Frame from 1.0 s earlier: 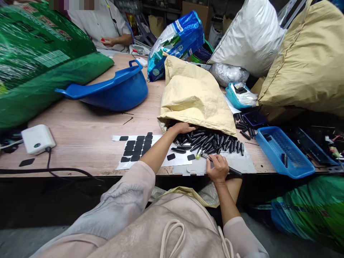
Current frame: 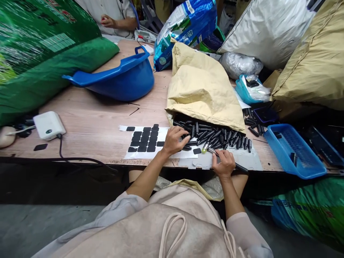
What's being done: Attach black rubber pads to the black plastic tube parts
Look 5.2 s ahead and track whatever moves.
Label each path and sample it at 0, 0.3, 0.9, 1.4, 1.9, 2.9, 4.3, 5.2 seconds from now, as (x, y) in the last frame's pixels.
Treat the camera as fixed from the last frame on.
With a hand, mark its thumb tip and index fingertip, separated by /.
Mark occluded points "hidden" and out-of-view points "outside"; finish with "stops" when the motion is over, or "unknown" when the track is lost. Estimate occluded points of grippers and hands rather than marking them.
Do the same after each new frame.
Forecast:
small mallet with yellow-green tip: (223, 158) (224, 158) (221, 165) (215, 170) (209, 169) (222, 166) (225, 161) (224, 161)
black plastic tube: (184, 136) (184, 148) (195, 153) (196, 153) (195, 152) (196, 153) hidden hidden
left hand: (189, 136)/(188, 134) (184, 151)/(183, 146) (196, 156)/(195, 152) (197, 156)/(196, 153) (197, 156)/(196, 153) (197, 156)/(196, 153) (190, 178)/(185, 179) (194, 189)/(197, 190)
right hand: (215, 153)/(215, 150) (215, 153)/(215, 150) (217, 160)/(216, 157) (211, 166)/(210, 156) (207, 164)/(203, 155) (217, 161)/(216, 154) (216, 156)/(216, 152) (216, 157)/(215, 151)

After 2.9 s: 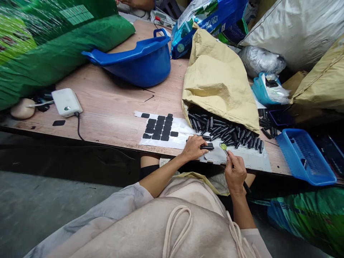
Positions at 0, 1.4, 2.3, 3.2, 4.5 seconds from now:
black plastic tube: (205, 138) (205, 138) (205, 138) (206, 145) (206, 145)
left hand: (208, 151)/(207, 147) (197, 171)/(191, 171) (203, 182)/(205, 183) (206, 147)/(205, 144) (207, 146)/(205, 144)

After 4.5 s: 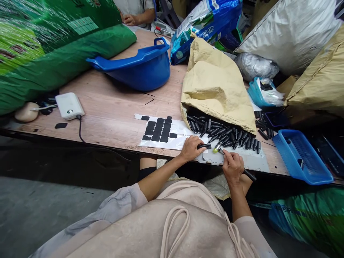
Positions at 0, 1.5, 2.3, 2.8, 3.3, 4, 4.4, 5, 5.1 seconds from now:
small mallet with yellow-green tip: (233, 161) (232, 160) (232, 162) (228, 166) (227, 167) (237, 158) stops
black plastic tube: hidden hidden (206, 151) (208, 150) (207, 150) (210, 171) hidden hidden hidden
left hand: (205, 147)/(203, 145) (197, 127)/(192, 135) (206, 154)/(206, 150) (209, 153)/(208, 149) (208, 153)/(208, 149) (211, 173)/(213, 170) (194, 176)/(193, 174) (199, 125)/(193, 132) (200, 127)/(194, 133)

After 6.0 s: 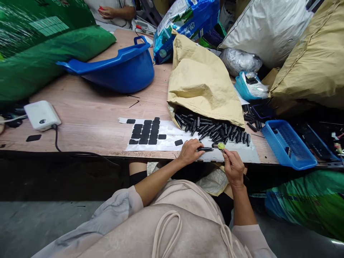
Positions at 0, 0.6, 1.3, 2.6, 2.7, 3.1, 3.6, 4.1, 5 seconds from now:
small mallet with yellow-green tip: (231, 160) (228, 159) (237, 155) (236, 154) (236, 154) (235, 153) (243, 156) (225, 154) (239, 155)
black plastic tube: hidden hidden hidden hidden hidden (186, 127) (205, 147) stops
left hand: (203, 151)/(204, 148) (204, 151)/(204, 148) (204, 151)/(202, 148) (180, 121)/(183, 118) (176, 120)/(183, 117) (189, 129)/(191, 125) (204, 151)/(204, 145) stops
right hand: (225, 155)/(222, 147) (221, 155)/(216, 147) (229, 155)/(226, 152) (227, 153)/(226, 150) (227, 153)/(225, 150) (227, 154)/(225, 150) (236, 152)/(233, 150) (218, 151)/(213, 143) (231, 153)/(226, 149)

